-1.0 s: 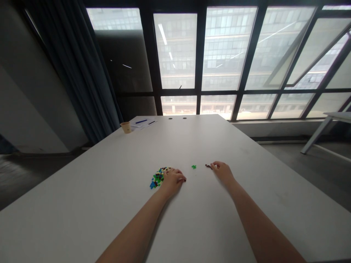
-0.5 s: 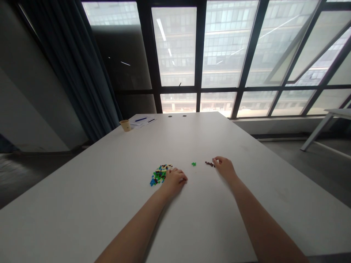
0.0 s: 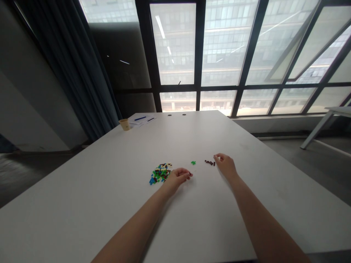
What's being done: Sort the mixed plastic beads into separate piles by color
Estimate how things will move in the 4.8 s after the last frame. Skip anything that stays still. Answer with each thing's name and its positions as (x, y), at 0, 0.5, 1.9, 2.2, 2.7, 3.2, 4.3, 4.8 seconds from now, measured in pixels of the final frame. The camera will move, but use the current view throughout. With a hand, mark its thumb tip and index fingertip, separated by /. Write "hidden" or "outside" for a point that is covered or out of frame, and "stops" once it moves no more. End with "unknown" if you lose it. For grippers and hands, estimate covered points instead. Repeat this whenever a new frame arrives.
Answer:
dark brown bead: (191, 175) (190, 172) (219, 164) stops
left hand: (191, 175)/(190, 175) (189, 171)/(189, 170) (187, 169)/(190, 174) (186, 169)/(189, 172) (166, 161)/(167, 161) (173, 175)/(176, 176) (187, 172)/(187, 173) (188, 172)/(189, 175)
right hand: (215, 156)/(215, 159) (211, 158)/(210, 161) (219, 164)/(219, 162) (217, 165)/(217, 163) (217, 155)/(220, 164) (210, 160)/(216, 167) (192, 174)/(190, 173) (192, 174)/(187, 172)

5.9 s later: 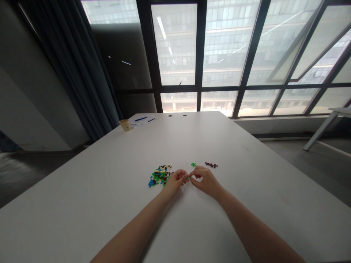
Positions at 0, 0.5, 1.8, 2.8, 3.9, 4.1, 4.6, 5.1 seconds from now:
green bead: (189, 177) (199, 166) (196, 165) stops
dark brown bead: hidden hidden hidden (188, 174) (192, 170) (212, 156) (217, 164) (216, 165)
left hand: (189, 174)/(187, 177) (187, 172)/(186, 175) (173, 173)/(175, 174) (184, 172)/(186, 169) (187, 173)/(188, 173) (185, 178)/(186, 177) (181, 177)/(182, 176) (174, 175)/(179, 175)
right hand: (192, 178)/(189, 180) (202, 166)/(200, 168) (202, 170)/(197, 168) (199, 170)/(195, 169) (195, 171)/(192, 170) (214, 160)/(212, 158) (219, 164)/(217, 163) (217, 158)/(220, 165)

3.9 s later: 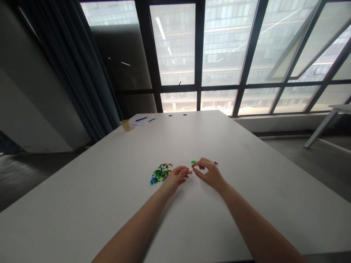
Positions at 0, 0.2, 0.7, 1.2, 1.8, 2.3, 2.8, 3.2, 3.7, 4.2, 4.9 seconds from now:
dark brown bead: (192, 167) (213, 154) (217, 162) (217, 163) hidden hidden hidden hidden hidden hidden hidden
blue bead: hidden hidden (183, 178) (183, 178) (183, 178) (185, 175) (189, 173) (191, 170) (198, 163) (217, 168) (217, 170)
left hand: (189, 170)/(189, 171) (186, 175)/(187, 174) (182, 175)/(184, 174) (176, 172)/(180, 172) (181, 177)/(184, 179) (185, 172)/(186, 173) (188, 174)/(190, 174) (187, 172)/(187, 172) (183, 181)/(187, 181) (180, 178)/(186, 180) (190, 176)/(188, 169)
right hand: (196, 168)/(193, 167) (214, 157)/(212, 156) (220, 162)/(217, 161) (218, 155)/(221, 163) (209, 160)/(215, 167) (199, 168)/(198, 169) (192, 174)/(190, 173) (193, 171)/(192, 173) (201, 164)/(199, 165) (219, 170)/(219, 169) (206, 164)/(204, 164)

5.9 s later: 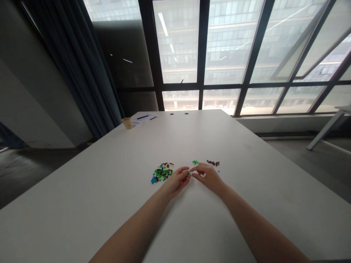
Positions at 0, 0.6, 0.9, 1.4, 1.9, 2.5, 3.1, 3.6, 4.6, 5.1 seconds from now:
green bead: (189, 173) (196, 167) (200, 167) (198, 164) (197, 164) hidden hidden hidden hidden hidden
dark brown bead: hidden hidden (179, 177) (179, 177) (185, 174) (188, 171) (202, 160) (222, 164) (219, 163) hidden
left hand: (190, 171)/(188, 169) (184, 168)/(182, 167) (178, 172)/(179, 173) (178, 179)/(179, 178) (183, 175)/(186, 176) (186, 172)/(187, 170) (180, 173)/(182, 169) (175, 173)/(177, 173) (179, 171)/(182, 171) (189, 172)/(189, 167)
right hand: (193, 174)/(190, 173) (199, 168)/(197, 169) (202, 166)/(201, 168) (200, 163)/(199, 165) (198, 167)/(197, 169) (191, 173)/(189, 170) (205, 162)/(204, 162) (223, 165)/(223, 165) (223, 163)/(220, 162) (194, 173)/(192, 171)

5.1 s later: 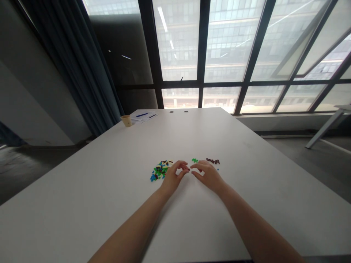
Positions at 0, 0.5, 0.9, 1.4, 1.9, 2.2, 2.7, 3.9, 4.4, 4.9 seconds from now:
dark brown bead: (188, 169) (190, 169) (189, 171) (206, 157) (219, 163) (218, 163) (218, 163) hidden hidden hidden
green bead: hidden hidden hidden hidden hidden hidden hidden (188, 168) (191, 172) (200, 164)
left hand: (188, 170)/(188, 165) (189, 171)/(187, 166) (188, 171)/(187, 166) (184, 176)/(185, 170) (172, 176)/(176, 175) (171, 176)/(176, 176) (170, 174)/(175, 174) (187, 170)/(187, 164) (190, 174)/(190, 166) (173, 162)/(176, 162)
right hand: (193, 171)/(191, 169) (192, 172)/(191, 171) (192, 172)/(191, 172) (209, 159)/(207, 159) (221, 164)/(220, 164) (220, 163)/(219, 163) (220, 158)/(220, 158) (207, 161)/(206, 162) (194, 174)/(193, 171) (203, 166)/(202, 165)

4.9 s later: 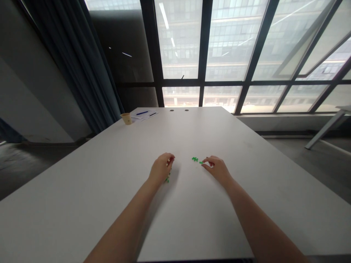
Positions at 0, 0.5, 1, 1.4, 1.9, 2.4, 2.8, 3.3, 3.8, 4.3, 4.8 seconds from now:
dark brown bead: hidden hidden hidden hidden hidden (188, 169) (190, 170) (191, 169) (213, 155) (220, 160) (218, 161)
left hand: (174, 160)/(176, 160) (167, 181)/(171, 178) (169, 177)/(171, 178) (169, 176)/(173, 176) (172, 172)/(178, 170) (189, 172)/(187, 165) (191, 172)/(188, 166) (190, 171)/(190, 170) (186, 168)/(186, 167) (179, 165)/(180, 164) (166, 163)/(170, 163)
right hand: (203, 164)/(202, 163) (202, 166)/(202, 166) (202, 160)/(203, 160) (199, 159)/(198, 159) (200, 157)/(197, 157) (193, 173)/(188, 170) (194, 171)/(192, 170) (194, 171)/(192, 168) (214, 157)/(214, 157) (221, 161)/(222, 161) (219, 157)/(218, 159)

